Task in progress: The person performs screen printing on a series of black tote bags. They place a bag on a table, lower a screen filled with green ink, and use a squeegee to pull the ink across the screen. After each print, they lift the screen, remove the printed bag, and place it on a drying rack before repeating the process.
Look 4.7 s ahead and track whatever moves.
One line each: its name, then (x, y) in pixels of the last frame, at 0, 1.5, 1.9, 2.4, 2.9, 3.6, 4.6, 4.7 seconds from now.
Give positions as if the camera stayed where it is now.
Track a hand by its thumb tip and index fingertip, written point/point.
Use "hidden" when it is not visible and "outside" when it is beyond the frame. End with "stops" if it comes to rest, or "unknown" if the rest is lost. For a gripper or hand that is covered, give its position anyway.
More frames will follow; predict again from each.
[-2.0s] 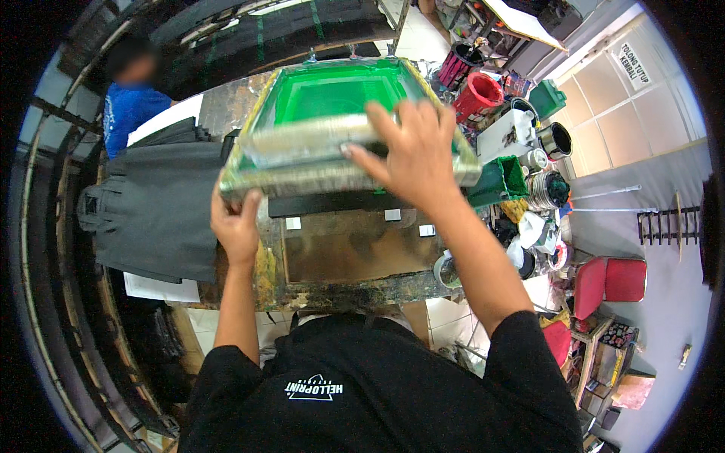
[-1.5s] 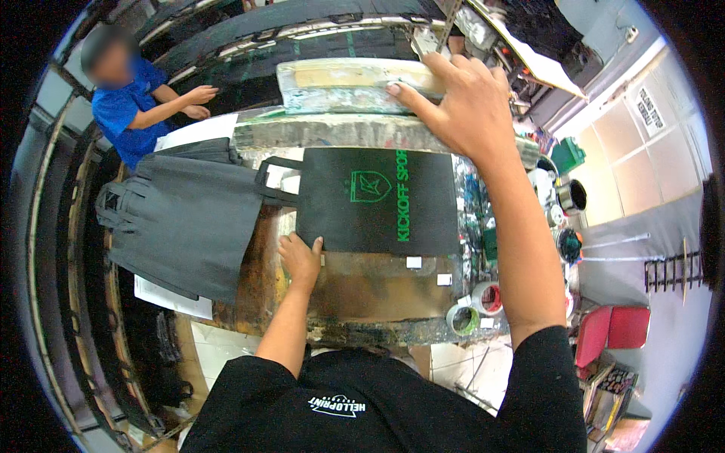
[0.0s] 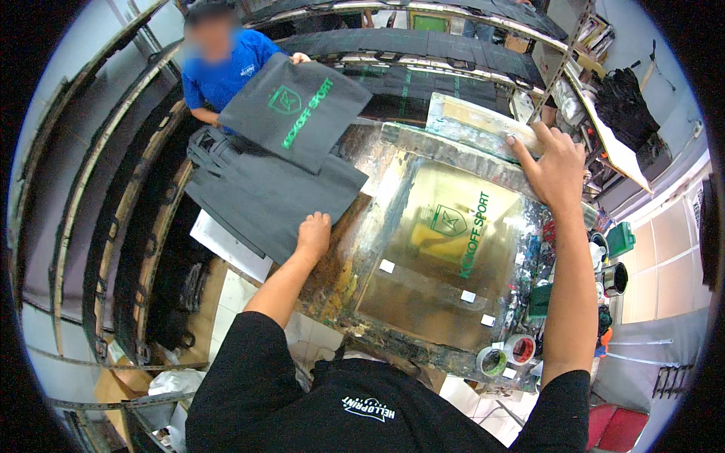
wooden screen printing frame with green mesh: (470, 157) (488, 167) (484, 166) (473, 169) (457, 220) (455, 229) (458, 222) (458, 222)
wooden squeegee: (481, 126) (496, 132) (495, 135) (487, 139) (449, 247) (456, 202) (469, 172) (469, 171)
black tote bag: (275, 204) (449, 231) (448, 230) (370, 194) stops
left hand: (324, 226)/(323, 225) (452, 275)/(457, 250) (453, 325)/(460, 287) (460, 288)/(452, 244) (358, 254)/(382, 268) (358, 260)/(379, 274) (457, 169)/(444, 155) (457, 169)/(443, 156)
right hand: (512, 144)/(535, 135) (505, 135)/(532, 125) (509, 134)/(538, 143) (506, 153)/(532, 143) (477, 271)/(483, 242) (479, 222)/(482, 199) (492, 189)/(494, 170) (491, 190)/(494, 171)

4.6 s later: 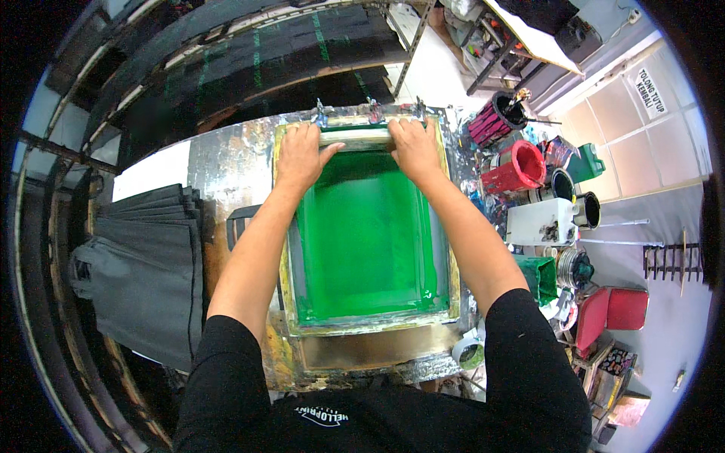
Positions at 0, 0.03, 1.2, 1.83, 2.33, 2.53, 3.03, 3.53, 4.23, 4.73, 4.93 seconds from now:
wooden screen printing frame with green mesh: (368, 226) (368, 226) (368, 226) (365, 230) (372, 229) (370, 217) (352, 175) (337, 161) (328, 138) (340, 128) (349, 137)
wooden squeegee: (358, 139) (358, 139) (369, 297) (370, 313) (364, 282) (360, 202) (340, 130) (334, 108) (344, 89) (334, 89) (339, 93)
black tote bag: (239, 226) (239, 226) (239, 226) (239, 226) (239, 226) (239, 226) (369, 222) (234, 234) (76, 183) stops
black tote bag: (142, 289) (142, 289) (142, 289) (142, 289) (142, 289) (142, 289) (142, 289) (142, 289) (150, 296) (142, 265) (246, 249)
left hand: (340, 145)/(316, 133) (340, 146)/(316, 135) (349, 309)/(328, 299) (313, 327)/(286, 300) (271, 314)/(238, 284) (259, 272)/(216, 243) (299, 270)/(284, 266) (129, 243)/(122, 231) (187, 326)/(168, 307) (196, 306)/(192, 285) (322, 274)/(313, 254)
right hand: (397, 147)/(392, 122) (397, 148)/(392, 124) (408, 295)/(403, 285) (408, 325)/(398, 310) (396, 292)/(427, 258) (400, 222)/(454, 172) (413, 141)/(476, 111) (419, 112)/(475, 88) (430, 103)/(476, 68) (414, 104)/(466, 79) (403, 105)/(465, 78)

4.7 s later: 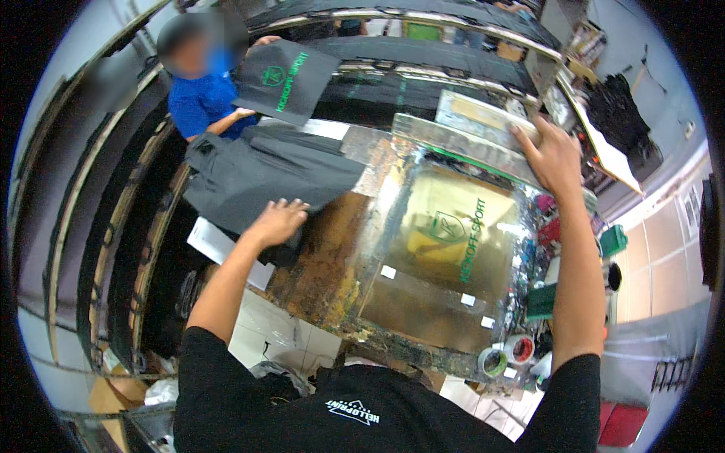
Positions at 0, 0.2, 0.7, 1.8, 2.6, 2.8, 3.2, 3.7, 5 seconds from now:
wooden screen printing frame with green mesh: (476, 145) (480, 148) (488, 161) (464, 211) (455, 229) (453, 234) (448, 240) (455, 229) (455, 229)
wooden squeegee: (487, 119) (490, 120) (495, 131) (458, 234) (450, 239) (455, 210) (465, 171) (468, 169) (437, 277)
black tote bag: (272, 176) (359, 214) (447, 232) (370, 201) stops
left hand: (308, 220)/(308, 209) (416, 244)/(409, 235) (462, 276)/(468, 257) (357, 227)/(383, 234) (363, 263)/(372, 274) (360, 266)/(371, 278) (363, 273)/(377, 297) (453, 175)/(443, 153) (425, 277)/(411, 266)
right hand: (515, 130)/(536, 134) (512, 128)/(535, 133) (509, 127)/(533, 137) (479, 253)/(492, 228) (467, 260)/(476, 239) (475, 230)/(483, 207) (482, 188)/(488, 165) (487, 181)/(485, 170) (463, 287)/(462, 278)

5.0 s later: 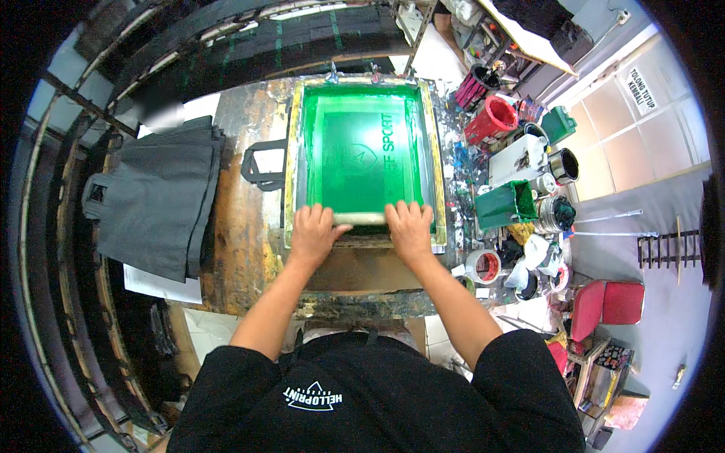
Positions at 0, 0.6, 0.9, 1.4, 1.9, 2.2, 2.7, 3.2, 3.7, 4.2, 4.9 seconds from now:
wooden screen printing frame with green mesh: (362, 159) (362, 160) (365, 158) (367, 116) (363, 96) (356, 85) (366, 94) (365, 94) (365, 86) (360, 87) (363, 94)
wooden squeegee: (361, 219) (366, 232) (364, 223) (360, 77) (361, 52) (355, 42) (355, 47) (357, 49) (359, 49) (361, 43) (362, 50)
black tote bag: (265, 165) (265, 165) (265, 165) (265, 165) (363, 171) (348, 155) (200, 190) (175, 162) (175, 162) (175, 162) hidden
black tote bag: (151, 211) (151, 211) (151, 211) (151, 211) (151, 211) (151, 211) (151, 211) (151, 211) (165, 203) (161, 177) (348, 169)
left hand: (347, 224)/(328, 217) (310, 254)/(289, 230) (301, 247)/(276, 220) (288, 181)/(253, 168) (301, 212)/(286, 206) (266, 157)/(259, 148) (125, 206)/(122, 200) (154, 255)/(144, 250) (183, 254)/(169, 238) (167, 218)/(163, 213) (386, 211)/(388, 193)
right hand: (395, 219)/(390, 210) (390, 250)/(385, 230) (393, 235)/(390, 210) (372, 79)/(411, 63) (378, 56)/(420, 50) (376, 44)/(416, 40) (397, 45)/(430, 37) (390, 52)/(422, 43) (394, 49)/(426, 42) (386, 45)/(423, 46) (378, 47)/(416, 40)

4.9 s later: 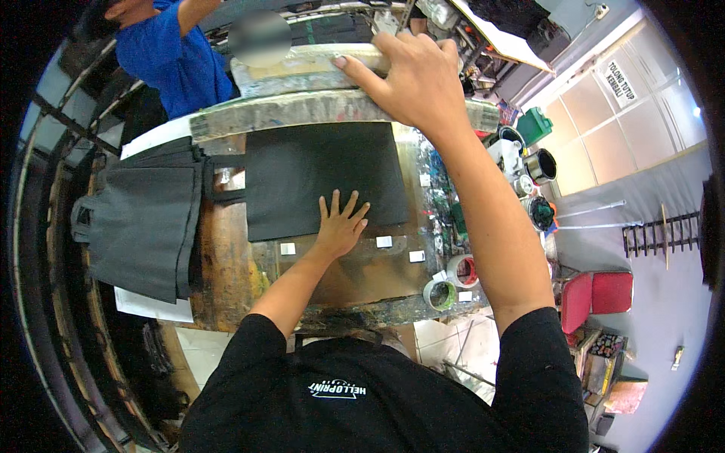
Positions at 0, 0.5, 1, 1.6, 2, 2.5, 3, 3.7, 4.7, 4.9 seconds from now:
wooden screen printing frame with green mesh: (334, 110) (336, 104) (335, 110) (337, 165) (338, 171) stops
wooden squeegee: (328, 70) (322, 70) (324, 76) (341, 194) (335, 223) (328, 123) (326, 99) (329, 116) (336, 232) (341, 243)
black tote bag: (325, 181) (342, 180) (243, 178) stops
left hand: (364, 222)/(365, 204) (384, 238)/(383, 216) (338, 231)/(322, 191) (247, 251)/(282, 243) (248, 250)/(282, 245) (248, 253)/(281, 253) (263, 228)/(277, 266) (320, 119)/(298, 115) (322, 250)/(299, 219) (298, 268)/(266, 234)
right hand: (343, 67)/(382, 55) (340, 67)/(380, 49) (343, 81)/(384, 68) (376, 211)/(374, 178) (370, 235)/(365, 211) (357, 132)/(352, 111) (356, 108)/(351, 84) (357, 122)/(351, 108) (369, 235)/(360, 221) (367, 250)/(357, 230)

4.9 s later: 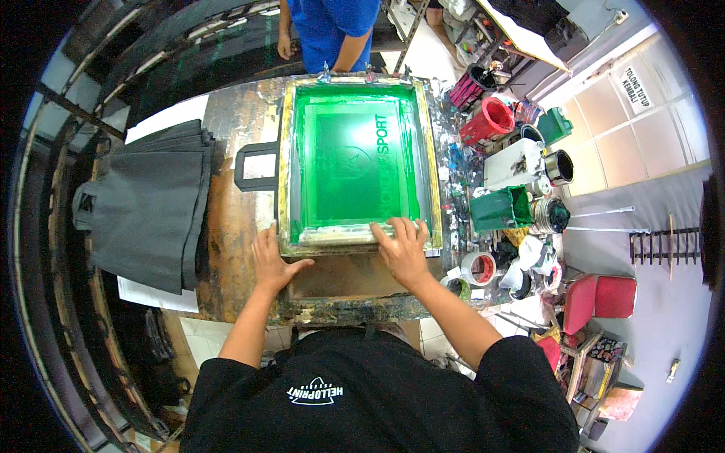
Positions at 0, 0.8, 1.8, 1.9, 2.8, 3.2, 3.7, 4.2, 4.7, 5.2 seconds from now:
wooden screen printing frame with green mesh: (357, 162) (357, 148) (356, 83) (353, 84) (356, 69) (352, 78) (355, 90) (357, 85) (355, 76) (355, 149)
wooden squeegee: (357, 237) (356, 113) (349, 33) (346, 36) (346, 32) (346, 40) (356, 44) (355, 42) (346, 36) (356, 188)
black tote bag: (258, 166) (258, 166) (310, 166) (299, 168) (164, 28) (164, 28) (164, 28) hidden hidden hidden
black tote bag: (142, 219) (142, 219) (142, 219) (142, 219) (146, 214) (168, 188) (326, 169) (356, 169) (354, 167) (252, 176)
left hand: (310, 260)/(279, 225) (255, 162)/(233, 140) (214, 154)/(210, 154) (202, 156)/(198, 156) (180, 256)/(168, 239) (199, 214)/(198, 211) (373, 212)/(372, 190) (402, 220)/(404, 198) (392, 227)/(378, 193) (236, 234)/(281, 221)
right hand: (383, 245)/(375, 224) (373, 123)/(401, 85) (376, 32)/(417, 28) (375, 33)/(416, 28) (389, 31)/(423, 22) (381, 43)/(418, 34) (376, 40)/(414, 31) (378, 26)/(419, 34) (370, 37)/(411, 25) (394, 199)/(392, 167)

